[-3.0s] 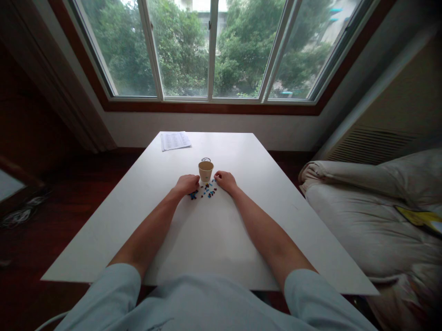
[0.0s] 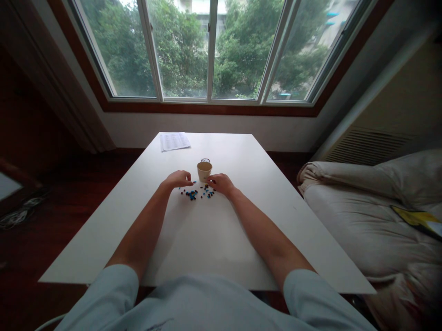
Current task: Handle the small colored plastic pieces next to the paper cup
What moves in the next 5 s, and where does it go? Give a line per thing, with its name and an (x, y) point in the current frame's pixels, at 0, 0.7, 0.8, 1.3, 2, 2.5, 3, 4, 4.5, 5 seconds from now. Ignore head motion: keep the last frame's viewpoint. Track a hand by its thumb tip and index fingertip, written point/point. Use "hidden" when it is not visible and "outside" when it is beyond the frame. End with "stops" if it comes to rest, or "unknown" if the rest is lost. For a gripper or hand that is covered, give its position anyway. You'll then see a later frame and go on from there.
left hand: (193, 185)/(189, 183) (196, 188)/(192, 187) (195, 189)/(191, 188) (192, 194)/(190, 191) (192, 187)/(192, 186) (193, 188)/(194, 186) (193, 185)/(195, 186) (195, 186)/(196, 186) (192, 184)/(193, 184) (192, 189)/(194, 188)
right hand: (209, 182)/(208, 182) (203, 187)/(202, 187) (203, 187)/(202, 186) (206, 185)/(205, 184) (207, 186)/(204, 184) (206, 186)/(205, 185) (209, 183)/(207, 182) (216, 174)/(215, 175) stops

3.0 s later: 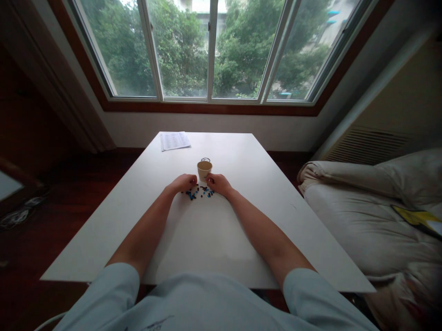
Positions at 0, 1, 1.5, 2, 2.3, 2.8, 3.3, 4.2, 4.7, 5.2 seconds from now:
left hand: (193, 184)/(195, 185) (196, 185)/(196, 186) (192, 183)/(194, 183) (193, 188)/(194, 188) (194, 184)/(195, 185) (193, 180)/(194, 179) (194, 180)/(197, 176) (199, 184)/(205, 181) stops
right hand: (210, 182)/(208, 181) (216, 174)/(215, 174) (216, 174)/(215, 174) (217, 174)/(217, 173) (218, 174)/(217, 173) (218, 174)/(217, 173) (219, 174)/(216, 174) (219, 174)/(216, 174) (221, 173)/(217, 172) (219, 168)/(216, 163)

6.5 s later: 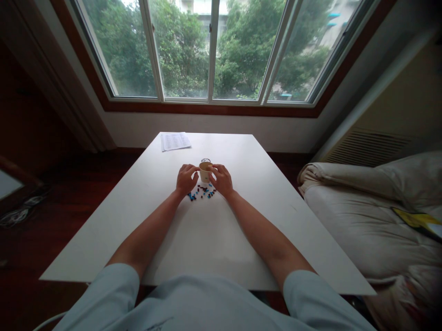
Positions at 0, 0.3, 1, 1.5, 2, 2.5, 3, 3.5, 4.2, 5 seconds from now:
left hand: (196, 173)/(201, 171) (199, 174)/(204, 169) (202, 177)/(207, 168) (203, 178)/(208, 169) (192, 170)/(194, 162) (191, 178)/(193, 173) (194, 179)/(197, 180) (200, 185)/(204, 185) (215, 199)/(219, 189) (203, 183)/(201, 185)
right hand: (211, 174)/(208, 166) (211, 174)/(208, 166) (212, 173)/(208, 166) (211, 174)/(208, 166) (213, 173)/(209, 166) (222, 175)/(218, 175) (217, 177)/(215, 179) (213, 183)/(210, 183) (220, 178)/(215, 178) (221, 179)/(216, 179)

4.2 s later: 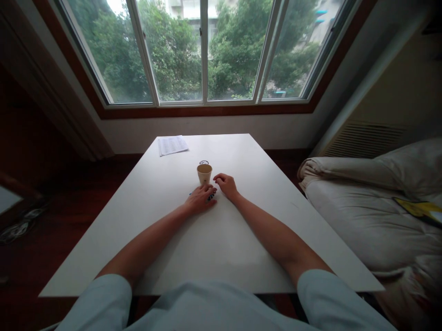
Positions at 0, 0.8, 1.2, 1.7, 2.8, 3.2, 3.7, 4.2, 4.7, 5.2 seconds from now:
small colored plastic pieces: (209, 196) (205, 194) (203, 194) (202, 193) (204, 188) stops
left hand: (216, 202)/(218, 191) (203, 186)/(201, 188) (200, 196)/(198, 187) (198, 199)/(202, 186) (203, 189)/(199, 187) (200, 187)/(199, 184) (196, 190)/(196, 183) (191, 186)/(195, 183) (191, 191)/(196, 184) (192, 186)/(195, 182)
right hand: (219, 180)/(214, 180) (220, 181)/(215, 181) (210, 193)/(211, 187) (205, 198)/(207, 188) (209, 189)/(213, 186) (216, 182)/(216, 183) (216, 188)/(217, 180) (213, 191)/(213, 185) (215, 185)/(214, 182) (219, 184)/(217, 185)

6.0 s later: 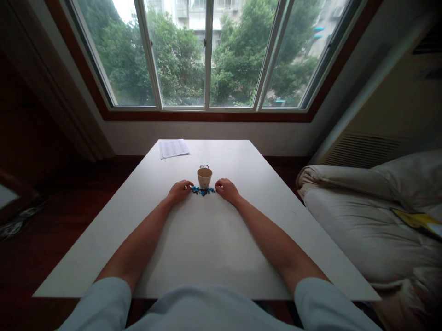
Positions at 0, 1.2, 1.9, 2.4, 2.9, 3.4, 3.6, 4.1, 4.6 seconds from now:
left hand: (190, 188)/(194, 186) (189, 186)/(191, 185) (187, 191)/(188, 191) (187, 190)/(188, 190) (187, 189)/(188, 187) (185, 183)/(186, 183) (187, 181)/(188, 182) (189, 179)/(191, 177) (197, 182)/(200, 172)
right hand: (217, 187)/(217, 188) (215, 182)/(209, 177) (223, 178)/(220, 174) (220, 179)/(217, 178) stops

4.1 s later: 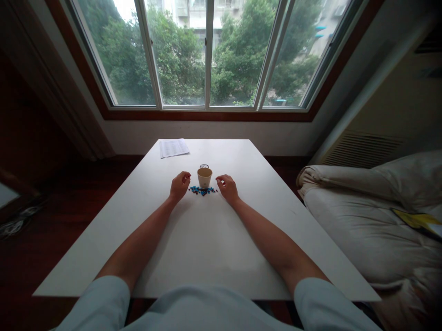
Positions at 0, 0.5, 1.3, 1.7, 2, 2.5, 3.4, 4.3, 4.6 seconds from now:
left hand: (189, 179)/(191, 177) (197, 182)/(200, 171) (195, 185)/(201, 173) (185, 185)/(188, 185) (187, 189)/(189, 188) (188, 190)/(190, 189) (189, 184)/(191, 183) (193, 180)/(194, 182) (192, 180)/(195, 179)
right hand: (219, 180)/(216, 180) (218, 180)/(216, 180) (220, 182)/(218, 184) (219, 191)/(218, 191) (217, 191)/(216, 190) (216, 189)/(214, 190) (215, 191)/(213, 190) (216, 187)/(215, 187) (217, 187)/(216, 187)

